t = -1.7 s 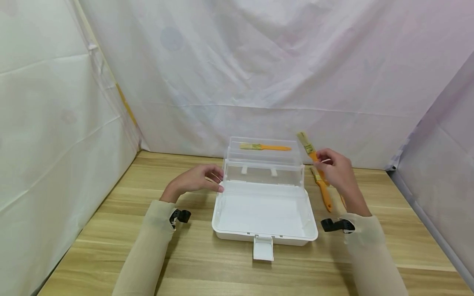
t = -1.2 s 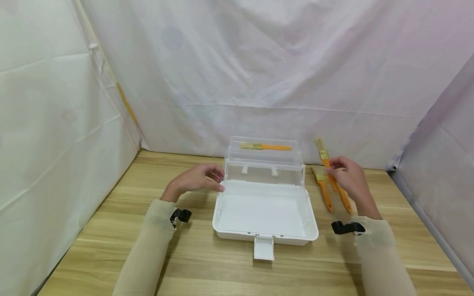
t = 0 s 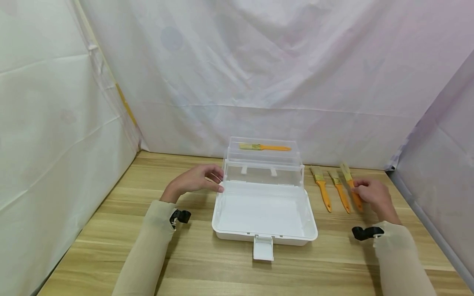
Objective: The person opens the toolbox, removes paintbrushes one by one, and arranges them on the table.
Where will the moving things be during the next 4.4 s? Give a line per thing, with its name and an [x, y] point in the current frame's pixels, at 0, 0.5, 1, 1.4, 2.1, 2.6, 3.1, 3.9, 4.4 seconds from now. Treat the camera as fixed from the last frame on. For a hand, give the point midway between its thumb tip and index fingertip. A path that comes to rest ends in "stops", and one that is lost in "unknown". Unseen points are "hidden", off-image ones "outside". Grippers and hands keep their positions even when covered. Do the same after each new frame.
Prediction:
right hand: [359, 189] [361, 192] [362, 192] [363, 193] [362, 196] [363, 195] [362, 194] [363, 188] [344, 171]

